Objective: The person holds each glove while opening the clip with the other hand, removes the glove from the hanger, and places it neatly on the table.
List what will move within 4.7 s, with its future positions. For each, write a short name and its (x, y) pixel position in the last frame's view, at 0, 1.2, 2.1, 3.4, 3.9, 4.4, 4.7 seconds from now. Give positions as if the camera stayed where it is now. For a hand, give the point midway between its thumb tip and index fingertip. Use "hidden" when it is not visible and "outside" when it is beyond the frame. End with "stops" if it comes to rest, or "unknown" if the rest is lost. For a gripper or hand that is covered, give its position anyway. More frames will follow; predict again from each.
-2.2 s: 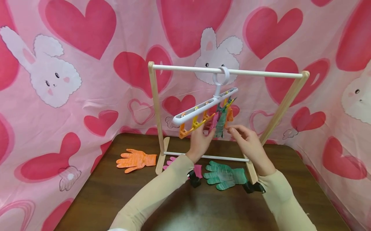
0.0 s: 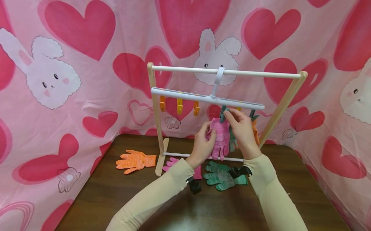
pink knit glove: (219, 138) (218, 141) (211, 146) (196, 164) (196, 171) (180, 191) (183, 190)
left hand: (217, 127) (215, 131) (209, 137) (197, 160) (195, 175) (191, 198) (192, 202)
right hand: (225, 111) (227, 111) (226, 113) (231, 145) (234, 150) (233, 152) (232, 153)

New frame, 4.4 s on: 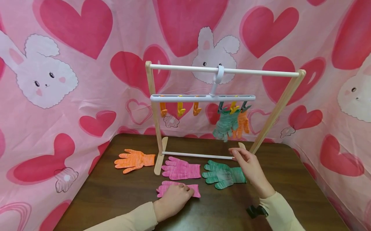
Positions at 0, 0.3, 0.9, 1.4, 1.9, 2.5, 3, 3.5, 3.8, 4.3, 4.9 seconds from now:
green knit glove: (227, 124) (227, 124) (227, 124) (227, 124) (227, 124) (227, 124) (227, 124) (219, 118) (220, 118) (217, 125) (218, 130)
left hand: (190, 197) (191, 201) (193, 198) (194, 196) (199, 179) (206, 147) (211, 128) (218, 124) (218, 123) (219, 125) (220, 125)
right hand: (232, 151) (231, 152) (231, 152) (232, 151) (233, 146) (234, 138) (233, 137) (234, 138) (235, 137) (233, 134) (237, 123)

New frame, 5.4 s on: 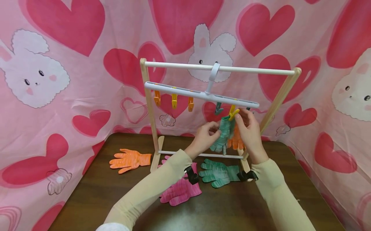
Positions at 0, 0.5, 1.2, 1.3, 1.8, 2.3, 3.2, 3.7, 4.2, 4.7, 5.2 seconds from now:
green knit glove: (223, 135) (222, 137) (221, 137) (221, 137) (217, 144) (214, 150) (210, 162) (214, 167) (229, 189) (226, 199) (230, 201)
left hand: (222, 131) (222, 131) (221, 131) (221, 130) (218, 137) (214, 144) (212, 157) (217, 166) (230, 194) (240, 213) (234, 210)
right hand: (239, 110) (234, 110) (233, 111) (233, 111) (234, 112) (235, 113) (239, 120) (242, 138) (249, 147) (249, 150) (248, 151)

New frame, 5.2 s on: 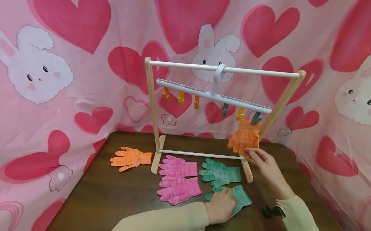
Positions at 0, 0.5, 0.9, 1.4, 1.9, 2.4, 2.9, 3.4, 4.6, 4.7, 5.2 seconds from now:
orange knit glove: (245, 137) (245, 137) (245, 137) (245, 137) (245, 137) (250, 136) (253, 141) (255, 144) (244, 152) (242, 154) (236, 160)
left hand: (234, 210) (236, 208) (236, 208) (234, 176) (233, 143) (242, 128) (246, 133) (248, 138) (238, 145) (236, 146) (228, 152)
right hand: (249, 152) (251, 153) (254, 151) (263, 143) (267, 128) (261, 118) (258, 118) (259, 118) (261, 117) (261, 117) (261, 123)

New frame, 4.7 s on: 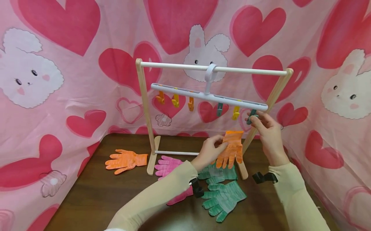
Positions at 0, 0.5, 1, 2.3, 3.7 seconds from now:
orange knit glove: (231, 149) (223, 154) (203, 158) (142, 167) (124, 184)
left hand: (230, 143) (222, 149) (202, 152) (140, 163) (135, 189)
right hand: (253, 114) (252, 120) (248, 135) (238, 152) (238, 159)

